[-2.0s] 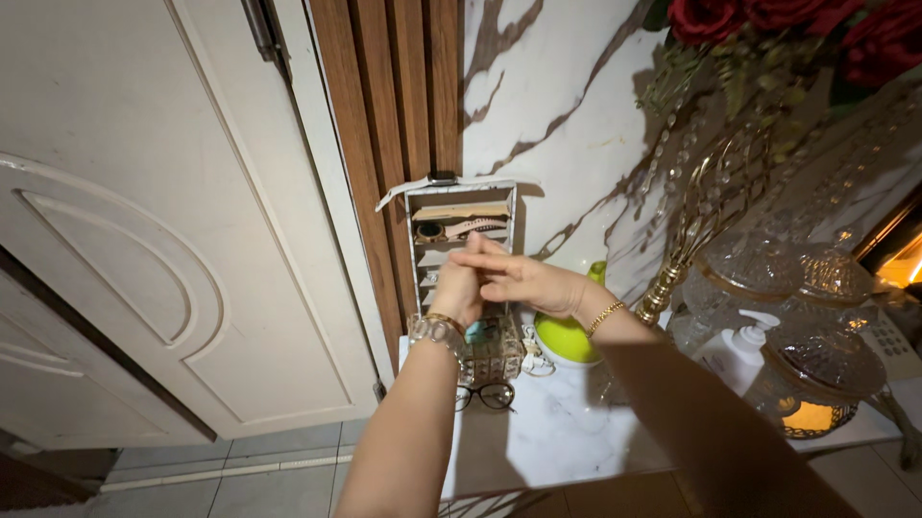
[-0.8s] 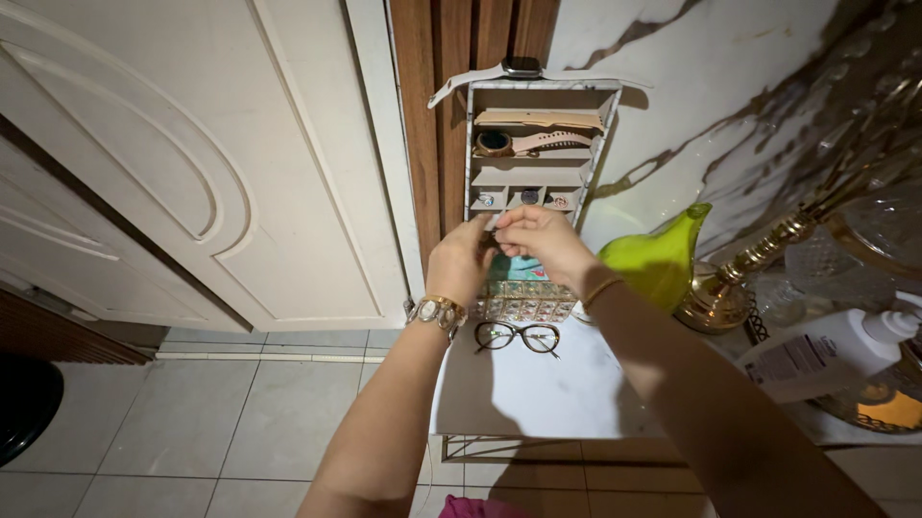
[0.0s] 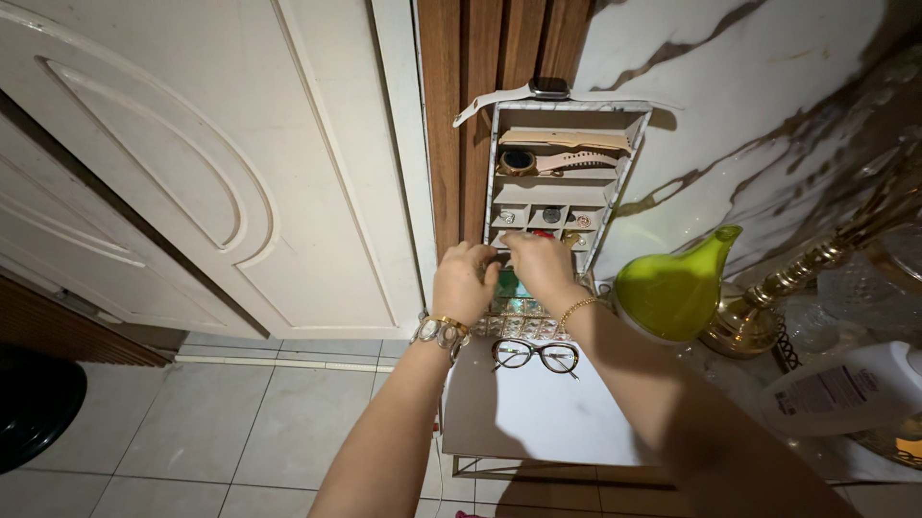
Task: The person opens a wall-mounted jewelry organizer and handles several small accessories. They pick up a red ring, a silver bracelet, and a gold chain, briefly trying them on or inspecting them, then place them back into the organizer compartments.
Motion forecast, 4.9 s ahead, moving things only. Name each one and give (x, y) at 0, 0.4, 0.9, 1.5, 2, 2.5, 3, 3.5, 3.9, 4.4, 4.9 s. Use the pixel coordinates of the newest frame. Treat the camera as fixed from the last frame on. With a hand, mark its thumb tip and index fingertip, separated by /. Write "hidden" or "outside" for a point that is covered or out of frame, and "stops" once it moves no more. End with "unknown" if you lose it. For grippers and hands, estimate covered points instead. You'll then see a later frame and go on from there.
silver oval-link bracelet: (439, 332) (464, 308) (524, 217) (530, 201) (541, 198) (523, 195) (518, 204) (531, 196) (543, 180) (560, 178) (570, 182)
gold bangle: (451, 324) (471, 285) (539, 191) (529, 156) (541, 150) (523, 148) (520, 153) (531, 137) (540, 121) (555, 135) (562, 140)
gold chain bracelet: (579, 309) (634, 321) (769, 347) (806, 421) (795, 378) (756, 374) (748, 373) (764, 372) (800, 392) (791, 427) (811, 421)
left hand: (494, 264)/(491, 253) (500, 206)/(505, 198) (589, 98)/(596, 99) (571, 50)/(574, 63) (594, 33)/(599, 36) (574, 44)/(579, 42) (562, 52)/(564, 55) (578, 40)/(580, 55) (589, 27)/(583, 47) (600, 36)/(599, 45) (613, 42)/(611, 53)
right hand: (515, 247)/(505, 240) (537, 216)/(530, 211) (602, 181)/(590, 169) (582, 230)/(569, 190) (593, 202)/(584, 215) (569, 198)/(566, 220) (560, 207)/(561, 228) (582, 203)/(582, 209) (582, 235)/(586, 203) (600, 238)/(628, 218) (609, 245)/(636, 218)

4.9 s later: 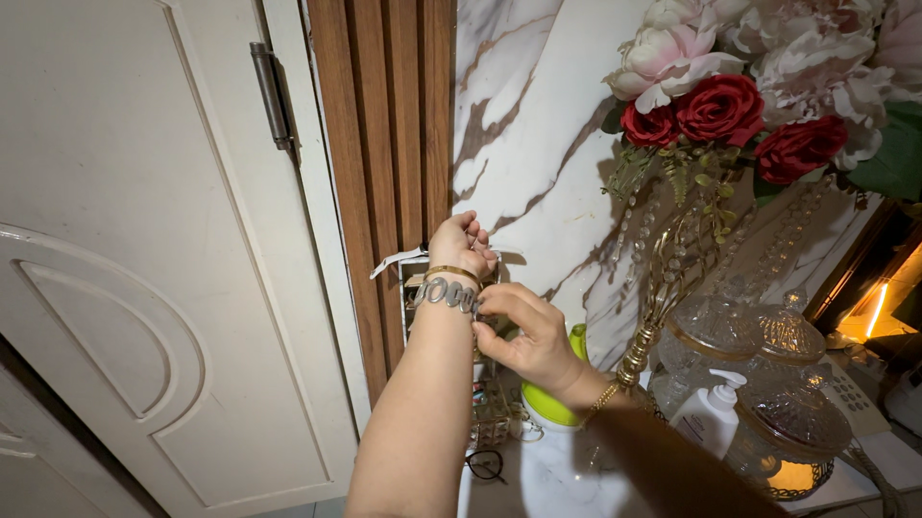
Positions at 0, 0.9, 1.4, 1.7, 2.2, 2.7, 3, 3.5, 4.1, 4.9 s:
silver oval-link bracelet: (448, 294) (458, 298) (461, 301) (464, 303) (438, 311) (497, 356) (502, 326) (500, 369) (481, 348) (454, 317)
gold bangle: (454, 272) (464, 275) (469, 278) (472, 280) (459, 290) (435, 379) (425, 354) (444, 361) (409, 380) (430, 364)
gold chain bracelet: (599, 403) (615, 402) (621, 408) (628, 405) (656, 424) (639, 399) (621, 391) (585, 421) (571, 390) (518, 383)
left hand: (472, 214)/(471, 220) (499, 212)/(499, 219) (504, 211)/(508, 214) (508, 212)/(512, 215) (474, 220)/(480, 223) (502, 310)/(531, 351) (504, 339)/(504, 336) (514, 345)/(513, 323) (467, 338)/(459, 339) (441, 320)/(430, 334)
right hand: (478, 326)/(486, 307) (488, 333)/(492, 307) (494, 335)/(502, 317) (500, 332)/(500, 309) (501, 379)/(503, 362) (519, 311)/(520, 313) (528, 309)/(528, 313) (526, 317)/(486, 342) (479, 333)/(473, 331) (471, 320)/(479, 310)

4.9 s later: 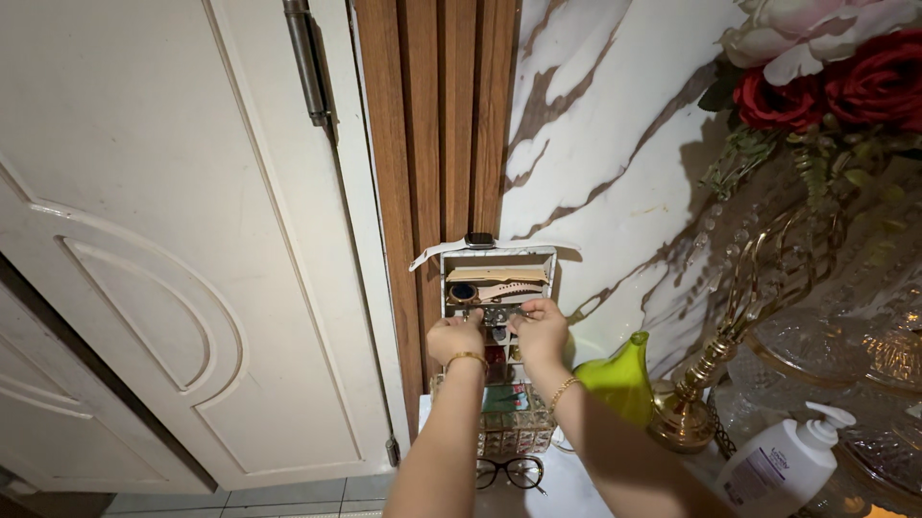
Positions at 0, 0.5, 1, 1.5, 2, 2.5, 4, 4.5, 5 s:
silver oval-link bracelet: (496, 314) (491, 311) (492, 343) stops
gold bangle: (465, 360) (467, 368) (471, 358) (498, 343) (496, 340) (497, 356) (460, 349) (471, 351) (491, 349)
gold chain bracelet: (562, 391) (580, 413) (635, 443) (661, 452) (631, 493) (638, 504) (630, 481) (653, 454) (645, 453)
left hand: (480, 313)/(467, 327) (471, 316)/(458, 329) (509, 373)/(498, 365) (518, 383)/(509, 372) (499, 390)/(491, 377) (475, 407)/(461, 387) (421, 364)/(418, 338) (422, 341)/(423, 318) (434, 328)/(438, 313)
right hand: (513, 316)/(522, 306) (508, 323)/(511, 322) (492, 410)/(454, 352) (507, 398)/(487, 335) (500, 390)/(515, 335) (490, 402)/(500, 334) (487, 362)/(486, 349) (496, 346)/(496, 364) (504, 330)/(515, 360)

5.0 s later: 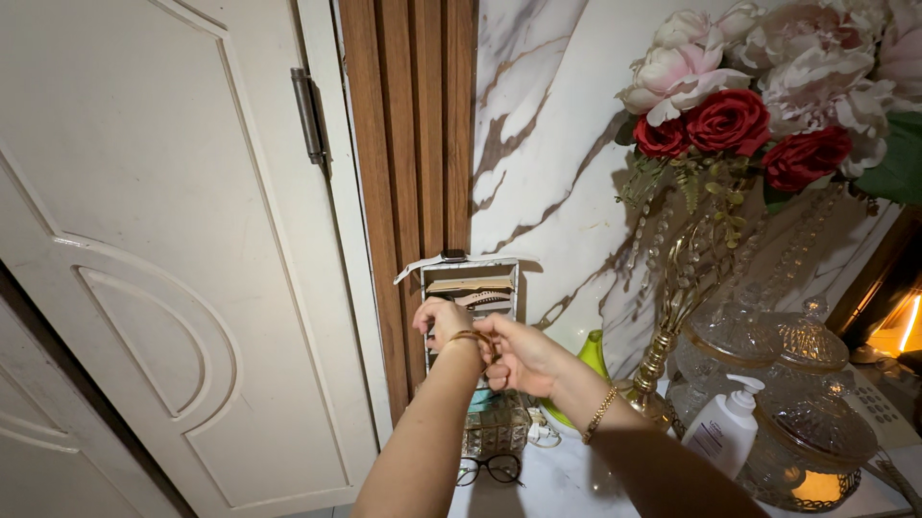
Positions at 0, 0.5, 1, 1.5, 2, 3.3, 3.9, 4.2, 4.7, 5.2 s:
gold bangle: (471, 340) (469, 350) (475, 339) (518, 314) (497, 297) (470, 323) (470, 411) (466, 406) (499, 400) (503, 405)
gold chain bracelet: (601, 411) (583, 425) (604, 429) (618, 422) (615, 407) (581, 403) (559, 444) (543, 448) (570, 433) (573, 437)
left hand: (421, 337)/(424, 324) (423, 344)/(427, 328) (455, 332)/(449, 334) (454, 250)/(447, 255) (480, 289)/(487, 293) (452, 312)/(468, 316) (454, 409)/(459, 411) (451, 413)/(449, 416) (460, 415)/(459, 418) (469, 410)/(470, 411)
right hand: (481, 323)/(492, 347) (473, 339)/(495, 351) (489, 339)/(487, 344) (523, 306)/(518, 310) (528, 291)/(521, 291) (489, 327)/(486, 320) (484, 406)/(485, 403) (483, 404)/(483, 400) (511, 394)/(513, 393) (516, 399)/(517, 398)

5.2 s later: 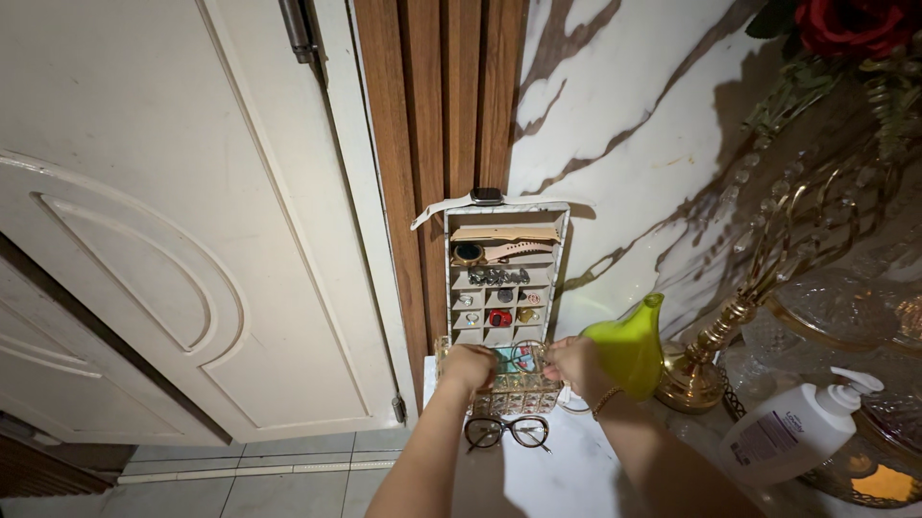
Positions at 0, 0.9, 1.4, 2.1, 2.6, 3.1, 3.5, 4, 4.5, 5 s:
gold chain bracelet: (606, 400) (688, 311) (746, 333) (751, 351) (725, 349) (694, 351) (689, 355) (667, 359) (615, 354) (546, 328)
left hand: (493, 361)/(494, 362) (657, 337)/(667, 294) (714, 364)/(698, 352) (715, 377)/(721, 367) (687, 369)/(695, 363) (659, 368)/(666, 367) (653, 358)/(647, 377) (646, 360)/(642, 378) (624, 343)/(621, 359) (526, 264)/(535, 266)
right hand: (546, 352)/(547, 351) (577, 191)/(583, 206) (612, 187)/(616, 199) (606, 194)/(607, 203) (590, 199)/(593, 205) (575, 212)/(573, 219) (569, 219)/(569, 225) (568, 219)/(571, 227) (570, 228)/(572, 234) (551, 279)/(534, 304)

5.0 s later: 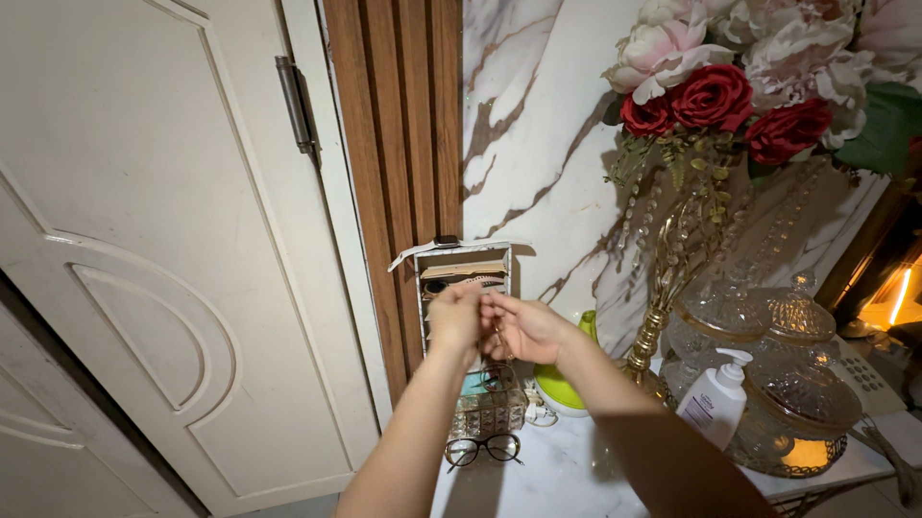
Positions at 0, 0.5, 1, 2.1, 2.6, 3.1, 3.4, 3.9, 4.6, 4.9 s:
gold chain bracelet: (498, 334) (484, 317) (498, 311) (498, 272) (488, 285) (477, 301) (476, 291) (463, 262) stops
left hand: (477, 285)/(484, 287) (449, 293)/(447, 294) (488, 293)/(486, 299) (484, 260)/(482, 258) (473, 289)/(469, 284) (459, 311)/(457, 308) (456, 295)/(449, 295) (445, 264)/(438, 270) stops
right hand: (497, 294)/(487, 315) (516, 336)/(500, 336) (507, 302)/(490, 303) (504, 276)/(493, 286) (510, 283)/(505, 281) (500, 293)/(497, 293) (499, 289)/(497, 289) (480, 262)/(489, 261) (482, 261)/(486, 260) (486, 255)/(490, 256)

